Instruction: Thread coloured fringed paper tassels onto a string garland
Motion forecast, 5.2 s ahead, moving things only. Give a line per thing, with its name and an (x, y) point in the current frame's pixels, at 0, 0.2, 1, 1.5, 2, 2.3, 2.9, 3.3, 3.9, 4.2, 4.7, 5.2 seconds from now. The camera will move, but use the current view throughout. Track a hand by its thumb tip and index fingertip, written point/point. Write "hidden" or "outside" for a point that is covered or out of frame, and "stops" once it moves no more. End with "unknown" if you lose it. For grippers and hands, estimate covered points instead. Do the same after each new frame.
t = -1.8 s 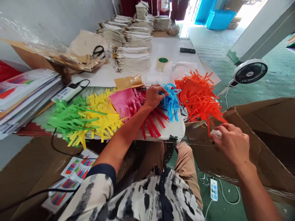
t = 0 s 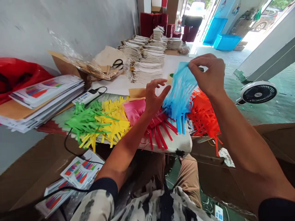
blue fringed paper tassel: (182, 87) (183, 81) (227, 216) (187, 160) (193, 153) (188, 153) (186, 150) (186, 150) (193, 151) (193, 148) (186, 149) (190, 150)
left hand: (168, 87)/(167, 82) (179, 79)/(174, 73) (235, 188)/(218, 176) (174, 146)/(178, 133) (186, 162)/(190, 152) (181, 161)/(186, 155) (177, 147)/(173, 151) (177, 145)/(173, 149) (193, 168)/(196, 156) (191, 166)/(194, 158) (174, 145)/(171, 145) (184, 154)/(182, 153)
right hand: (188, 64)/(187, 67) (191, 66)/(189, 69) (242, 202)/(209, 167) (194, 156)/(194, 157) (198, 158)/(201, 145) (199, 162)/(194, 158) (194, 150)/(198, 155) (194, 147)/(199, 153) (213, 153)/(213, 148) (198, 168)/(192, 155) (196, 163)/(192, 156) (201, 158)/(199, 158)

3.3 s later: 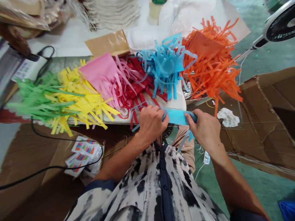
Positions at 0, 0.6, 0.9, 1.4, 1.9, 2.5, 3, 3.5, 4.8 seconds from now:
blue fringed paper tassel: (177, 117) (185, 118) (185, 115) (176, 118) (181, 118) (181, 116) (180, 115) (189, 115) (179, 121)
left hand: (166, 114)/(162, 118) (183, 135)/(188, 123) (182, 134)/(186, 125) (159, 116)/(156, 116) (173, 123)/(172, 122) (171, 112)/(166, 113) (169, 113)/(165, 112) (185, 131)/(189, 116) (170, 119)/(165, 119)
right hand: (186, 114)/(192, 119) (209, 117)/(210, 111) (190, 135)/(183, 123) (188, 129)/(183, 124) (194, 124)/(192, 124) (192, 114)/(195, 118) (192, 125)/(187, 118) (193, 126)/(191, 118) (189, 122)/(191, 124)

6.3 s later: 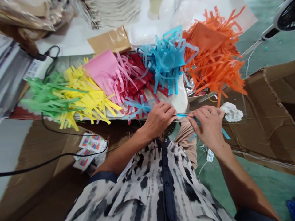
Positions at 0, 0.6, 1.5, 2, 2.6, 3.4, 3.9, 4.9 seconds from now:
blue fringed paper tassel: (182, 115) (179, 115) (182, 130) (174, 153) (161, 148) (154, 131) (167, 127) (168, 134)
left hand: (177, 116)/(174, 115) (170, 116)/(175, 114) (180, 136)/(183, 132) (187, 148)/(180, 142) (176, 144)/(169, 139) (165, 128)/(159, 121) (180, 132)/(174, 125) (192, 138)/(181, 129)
right hand: (188, 117)/(189, 116) (189, 120)/(185, 117) (187, 131)/(185, 127) (187, 137)/(180, 132) (172, 135)/(170, 137) (173, 102)/(174, 100) (187, 121)/(187, 118) (188, 125)/(188, 127)

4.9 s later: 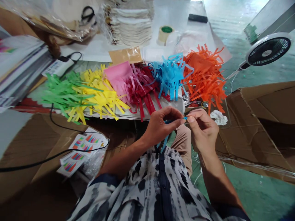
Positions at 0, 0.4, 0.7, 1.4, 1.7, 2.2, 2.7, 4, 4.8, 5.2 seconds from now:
blue fringed paper tassel: (173, 124) (172, 122) (174, 117) (182, 113) (184, 114) (187, 119) (197, 107) (210, 75) stops
left hand: (191, 123)/(183, 120) (189, 123)/(186, 123) (193, 118)/(189, 118) (196, 116)/(192, 107) (197, 113)/(191, 107) (199, 111)/(194, 118) (191, 118)/(185, 124) (148, 71)/(150, 72) (166, 74)/(164, 77) (166, 64)/(165, 72)
right hand: (188, 117)/(187, 119) (189, 119)/(188, 120) (194, 115)/(192, 117) (200, 110)/(199, 112) (198, 111)/(197, 105) (207, 101)/(205, 105) (224, 81)/(215, 89) (170, 77)/(169, 80) (173, 78)/(170, 77) (171, 71)/(170, 69)

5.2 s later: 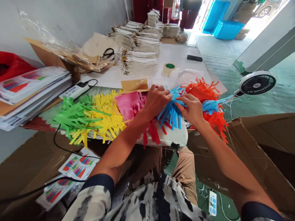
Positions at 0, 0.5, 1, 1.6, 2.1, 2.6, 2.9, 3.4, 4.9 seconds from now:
blue fringed paper tassel: (172, 101) (175, 97) (212, 52) (222, 148) (190, 176) (179, 136) (182, 139) (179, 138) (181, 138)
left hand: (171, 97)/(170, 102) (171, 97)/(169, 92) (166, 105)/(164, 101) (232, 133)/(221, 130) (212, 159)/(197, 147) (170, 128)/(171, 115) (176, 160)/(184, 140) (173, 145)/(173, 144) (182, 154)/(184, 143)
right hand: (176, 103)/(175, 100) (177, 85)/(175, 87) (238, 28)/(233, 37) (256, 138)/(247, 138) (218, 163)/(195, 145) (192, 138)/(198, 135) (191, 135)/(192, 129) (187, 148)/(183, 146) (193, 138)/(193, 136)

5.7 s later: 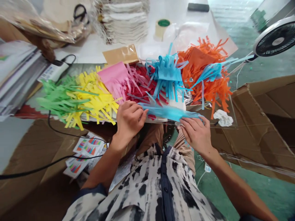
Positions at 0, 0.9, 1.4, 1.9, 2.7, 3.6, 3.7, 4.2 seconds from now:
blue fringed paper tassel: (171, 113) (177, 115) (175, 114) (177, 115) (177, 115) (174, 113) (173, 114) (171, 113)
left hand: (152, 115)/(149, 118) (170, 119)/(169, 119) (165, 111)/(160, 112) (171, 118)/(175, 117) (171, 116)/(172, 117) (166, 110)/(164, 109) (169, 111)/(169, 110) (156, 111)/(160, 112)
right hand: (183, 127)/(178, 121) (184, 119)/(185, 121) (183, 112)/(189, 118) (185, 120)/(178, 117) (182, 121)/(180, 116) (183, 113)/(184, 113) (182, 115)/(178, 114) (188, 120)/(183, 118)

